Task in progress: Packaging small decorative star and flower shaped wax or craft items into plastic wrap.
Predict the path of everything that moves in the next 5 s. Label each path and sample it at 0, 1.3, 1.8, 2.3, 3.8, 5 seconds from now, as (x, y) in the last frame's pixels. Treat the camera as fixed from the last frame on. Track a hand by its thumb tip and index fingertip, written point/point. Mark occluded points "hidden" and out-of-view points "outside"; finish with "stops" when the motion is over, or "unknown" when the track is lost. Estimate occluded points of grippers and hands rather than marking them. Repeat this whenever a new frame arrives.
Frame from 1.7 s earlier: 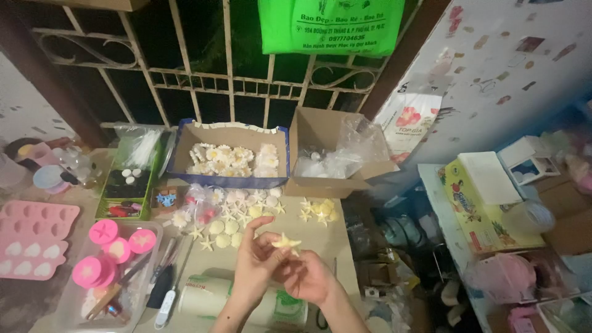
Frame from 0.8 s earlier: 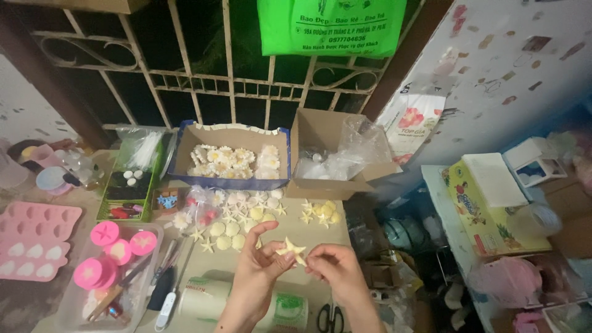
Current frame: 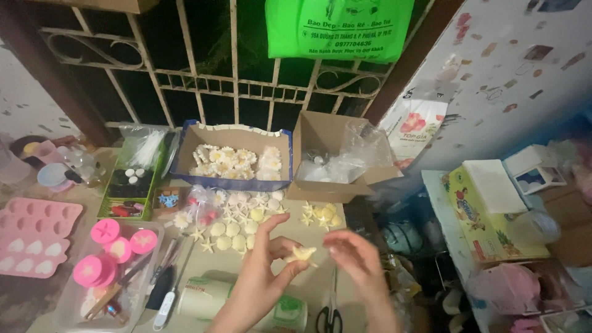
pale yellow wax starfish: (303, 254) (307, 268) (305, 266) (308, 258) (303, 250) (295, 238)
left hand: (304, 266)/(286, 216) (303, 256)/(304, 253) (305, 256)/(303, 253) (301, 259)/(299, 246) (297, 248)/(298, 244) (296, 245)/(290, 235)
right hand: (332, 252)/(326, 241) (321, 276)/(318, 267) (310, 277)/(317, 273) (327, 256)/(330, 251) (303, 269)/(310, 266) (315, 252)/(320, 231)

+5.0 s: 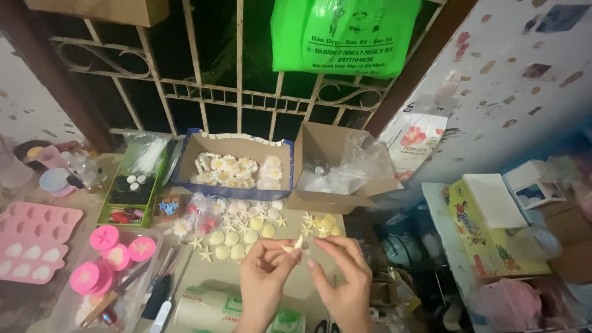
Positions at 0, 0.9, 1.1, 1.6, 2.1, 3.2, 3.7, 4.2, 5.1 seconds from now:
pale yellow wax starfish: (294, 247) (298, 249) (295, 245) (297, 246) (309, 257) (293, 258) (305, 227) (309, 224) (309, 224)
roll of plastic wrap with green print: (239, 314) (239, 314) (239, 314) (239, 314) (239, 314) (239, 314) (239, 314) (239, 314) (239, 300)
left hand: (295, 254)/(289, 244) (287, 253)/(289, 253) (284, 251)/(279, 237) (299, 254)/(282, 224) (308, 278)/(267, 221) (271, 276)/(245, 255) unknown
right hand: (313, 262)/(319, 241) (299, 264)/(301, 257) (298, 268)/(296, 254) (324, 247)/(311, 269) (319, 259)/(313, 260) (298, 271)/(295, 265) (300, 227)/(302, 226) (313, 267)/(314, 283) (304, 300)/(302, 297)

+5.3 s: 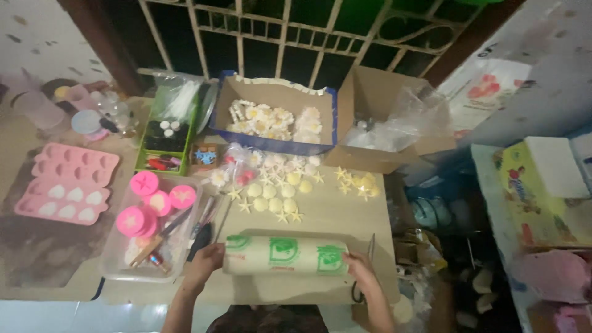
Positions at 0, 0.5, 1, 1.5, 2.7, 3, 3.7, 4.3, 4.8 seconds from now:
pale yellow wax starfish: (296, 216) (296, 216) (296, 216) (296, 216) (296, 216) (296, 216) (296, 216) (287, 215) (309, 207)
roll of plastic wrap with green print: (285, 255) (293, 268) (295, 265) (295, 261) (294, 262) (294, 260) (293, 269) (280, 269) (280, 269)
left hand: (223, 250)/(228, 249) (242, 254)/(240, 242) (245, 246)/(237, 234) (246, 241)/(234, 229) (251, 230)/(251, 227) (248, 229)/(250, 229) (256, 223)/(258, 223) stops
right hand: (344, 253)/(341, 255) (349, 257)/(350, 263) (277, 250)/(277, 243) (267, 233)/(272, 230) (255, 235)/(258, 237) (281, 229)/(278, 220) (339, 268)/(341, 274) (284, 222)/(290, 215) (317, 206)/(313, 203)

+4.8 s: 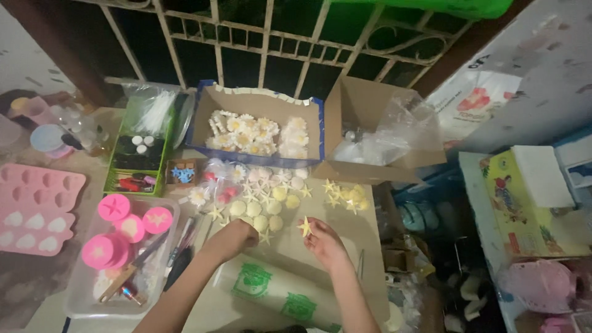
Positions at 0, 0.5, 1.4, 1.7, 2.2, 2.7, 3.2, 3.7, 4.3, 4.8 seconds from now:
pale yellow wax starfish: (305, 227) (311, 231) (261, 236) (238, 257) (241, 260) (243, 260) (245, 257) (247, 256) (256, 259) (252, 260)
black-handled scissors: (362, 270) (362, 270) (362, 270) (362, 270) (362, 270) (362, 270) (362, 270) (362, 270) (365, 303) (286, 332)
left hand: (251, 244)/(249, 243) (251, 243)/(252, 243) (249, 240)/(252, 238) (247, 238)/(248, 236) (246, 232)/(251, 232) (248, 237)/(254, 232) (246, 242)/(247, 236) (249, 258)/(249, 250) (255, 256)/(256, 254) (256, 255)/(253, 257)
right hand: (313, 223)/(308, 219) (317, 228)/(313, 225) (269, 235)/(265, 229) (253, 246)/(245, 246) (250, 261)/(244, 247) (249, 264)/(252, 236) (250, 259)/(246, 251) (252, 261)/(260, 255) (355, 323)/(360, 332) (301, 331)/outside

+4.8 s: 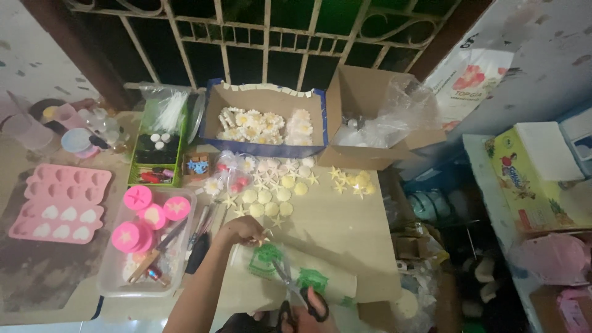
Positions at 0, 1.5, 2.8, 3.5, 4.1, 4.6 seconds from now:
pale yellow wax starfish: (262, 236) (263, 228) (328, 216) (334, 220) (327, 248) (321, 224)
black-handled scissors: (293, 290) (278, 262) hidden hidden (381, 306) (381, 306)
left hand: (266, 237)/(263, 240) (263, 232)/(264, 227) (326, 219)/(332, 212) (335, 227)/(333, 218) (323, 240)/(319, 233) (325, 231)/(313, 206)
right hand: (311, 301)/(287, 312) (292, 281)/(296, 260) (346, 233)/(330, 217) (334, 219)/(337, 221) (330, 224)/(342, 225) (342, 241)/(339, 225)

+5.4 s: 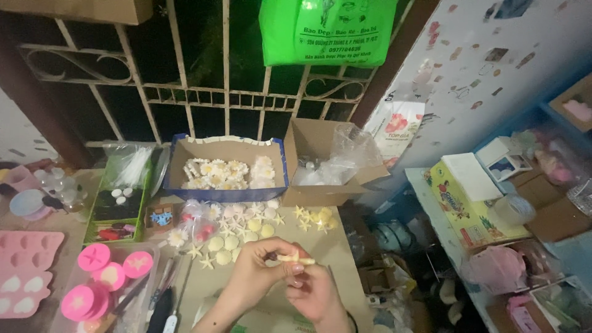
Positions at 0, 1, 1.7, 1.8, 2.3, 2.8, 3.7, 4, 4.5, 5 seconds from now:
pale yellow wax starfish: (296, 260) (300, 266) (298, 271) (300, 272) (300, 273) (299, 267) (280, 258) (288, 261) (289, 269) (293, 269)
left hand: (299, 266)/(300, 256) (305, 283)/(310, 228) (308, 279)/(288, 220) (306, 282)/(290, 216) (303, 286)/(302, 224) (296, 280)/(300, 227) (283, 263)/(279, 235) (285, 261)/(282, 234) (289, 266)/(284, 231) (292, 268)/(288, 230)
right hand: (299, 263)/(293, 249) (301, 269)/(302, 253) (314, 267)/(309, 252) (309, 264)/(309, 259) (315, 251)/(309, 256) (299, 267)/(279, 263) (312, 256)/(302, 260) (300, 270)/(298, 261) (308, 267)/(306, 270) (310, 264)/(309, 274)

